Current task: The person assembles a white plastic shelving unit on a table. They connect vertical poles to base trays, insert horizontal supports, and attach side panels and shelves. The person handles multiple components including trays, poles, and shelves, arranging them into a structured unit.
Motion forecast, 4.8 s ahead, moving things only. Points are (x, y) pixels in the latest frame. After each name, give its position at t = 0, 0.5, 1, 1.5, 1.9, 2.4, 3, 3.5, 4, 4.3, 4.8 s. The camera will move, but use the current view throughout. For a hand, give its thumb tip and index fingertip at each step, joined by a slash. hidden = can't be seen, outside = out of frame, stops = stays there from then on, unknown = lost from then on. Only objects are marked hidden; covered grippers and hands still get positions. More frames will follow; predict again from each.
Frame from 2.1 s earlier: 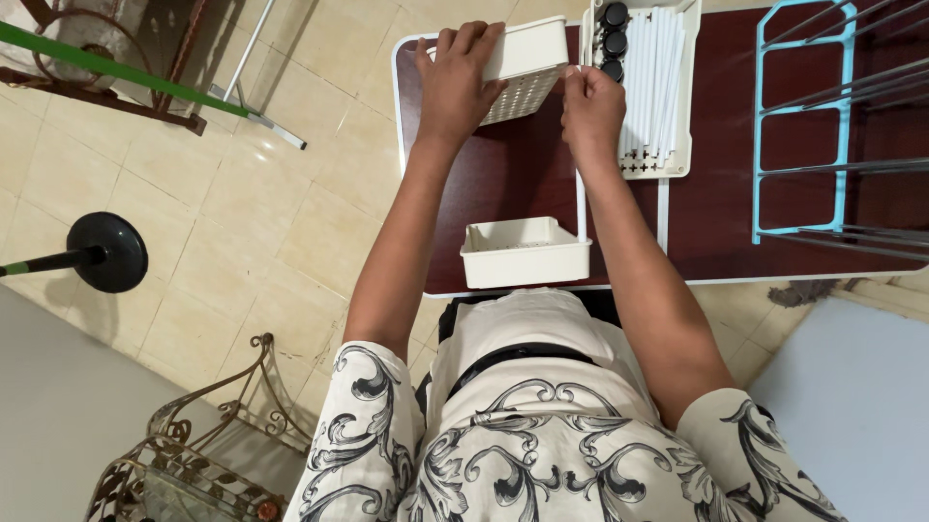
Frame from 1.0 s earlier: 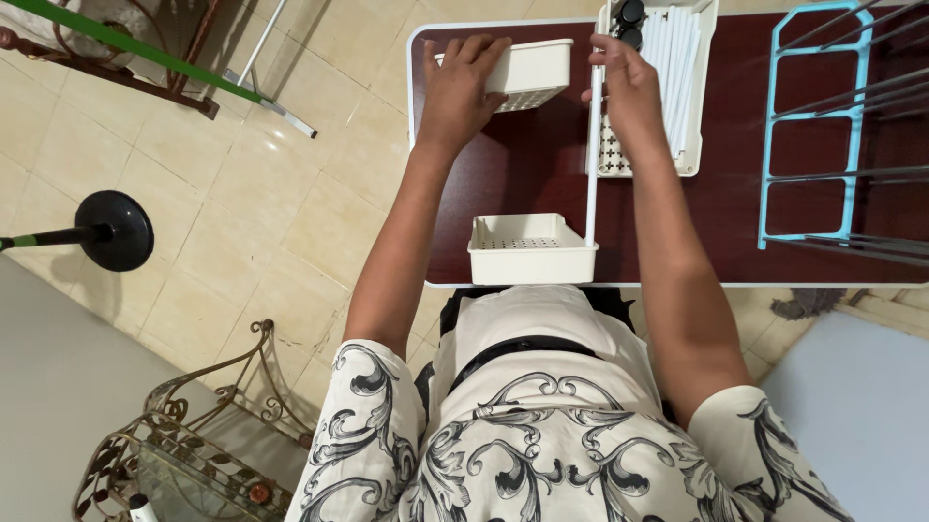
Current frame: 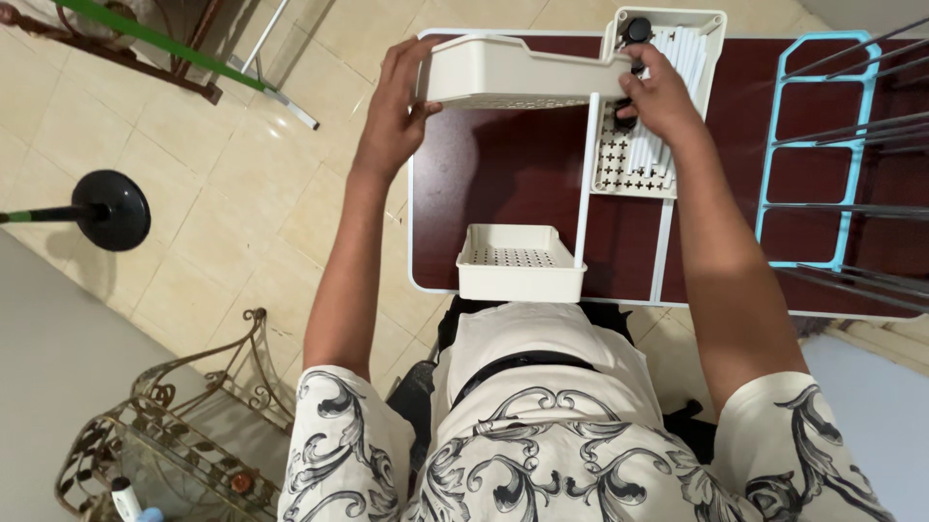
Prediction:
white perforated plastic tray: (523, 75) (511, 79) (487, 81) (479, 86) (483, 87) (480, 83) (484, 83) (487, 113) stops
white perforated plastic tray: (520, 262) (520, 262) (520, 262) (520, 262) (520, 262) (520, 262) (520, 262) (520, 262) (520, 262) (485, 280) (478, 243)
white plastic pole: (586, 181) (586, 181) (586, 181) (586, 181) (586, 181) (586, 181) (586, 181) (586, 181) (586, 181) (586, 181) (551, 193)
left hand: (439, 102)/(437, 38) (418, 145)/(424, 97) (417, 146)/(414, 127) (415, 151)/(411, 136) (415, 146)/(414, 132) (414, 145)/(412, 126) (408, 132)/(409, 109) (414, 160)/(410, 132) (425, 224)/(431, 207) (450, 281)/(447, 259) (450, 302)/(442, 289)
right hand: (621, 78)/(622, 57) (604, 104)/(611, 102) (567, 132)/(576, 111) (566, 134)/(553, 123) (556, 134)/(550, 132) (552, 133)/(546, 131) (551, 144)/(544, 137) (551, 150)/(539, 134) (559, 194)/(552, 188) (549, 242)/(548, 228) (539, 254)/(542, 243)

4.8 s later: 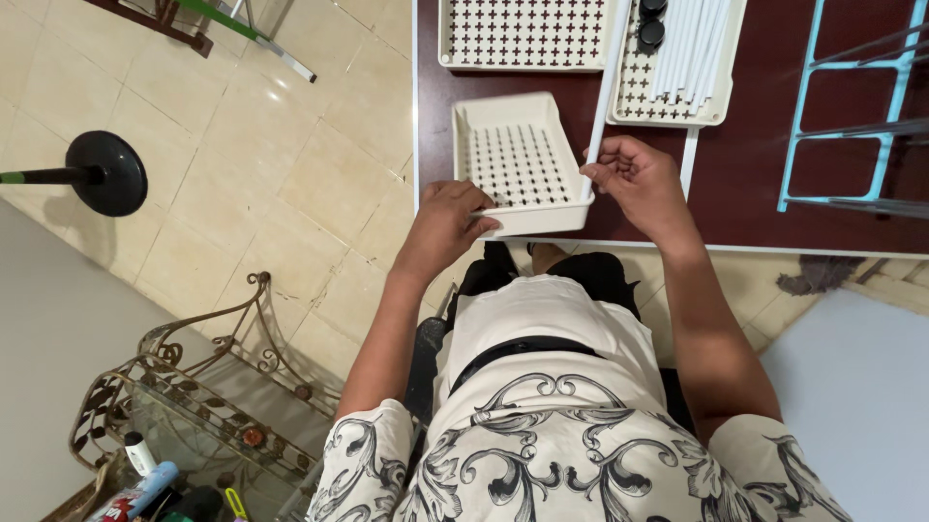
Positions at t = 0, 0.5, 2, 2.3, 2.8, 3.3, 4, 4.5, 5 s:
white perforated plastic tray: (518, 164) (503, 159) (507, 159) (505, 159) (490, 160) (460, 135) stops
white plastic pole: (604, 96) (586, 170) (585, 245) (584, 235) (541, 182) (532, 204) (570, 159) (632, 95) (662, 22)
left hand: (496, 224)/(487, 210) (491, 244)/(485, 240) (492, 238)/(496, 240) (489, 241)/(493, 241) (487, 213)/(488, 195) (487, 203)/(501, 191) (506, 172)/(516, 160) (566, 128)/(572, 118) (615, 87)/(613, 72)
right hand: (588, 168)/(590, 157) (568, 211)/(570, 204) (561, 239)/(567, 234) (562, 235)/(565, 229) (563, 220)/(570, 210) (566, 214)/(564, 203) (617, 160)/(621, 149) (687, 78)/(686, 63) outside

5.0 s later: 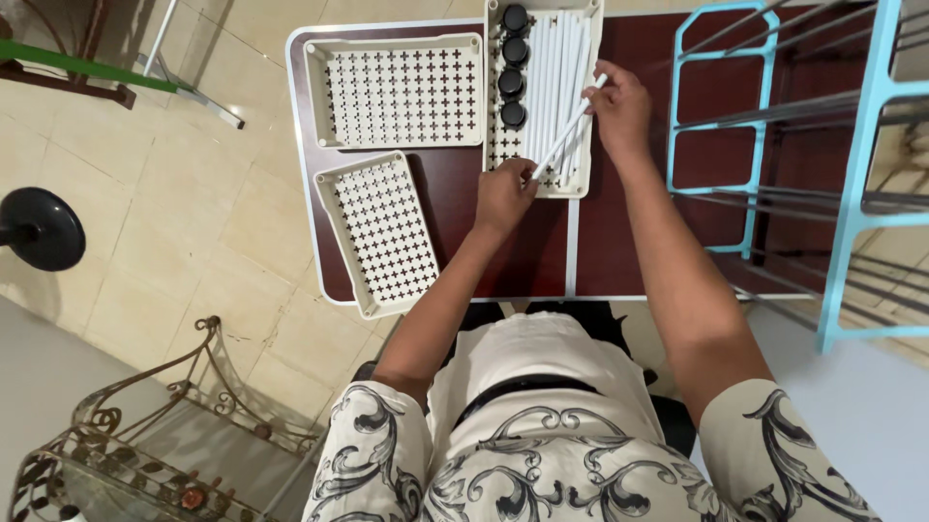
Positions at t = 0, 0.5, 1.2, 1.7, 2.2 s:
white plastic pole: (569, 128) (562, 105) hidden hidden hidden
left hand: (533, 183)/(531, 169) (550, 164)/(541, 151) (544, 166)/(539, 151) (467, 185)/(468, 169) (361, 209)/(360, 195)
right hand: (588, 89)/(596, 63) (569, 74)/(575, 36) (567, 89)/(566, 63) (510, 121)/(509, 99) (439, 163)/(434, 145)

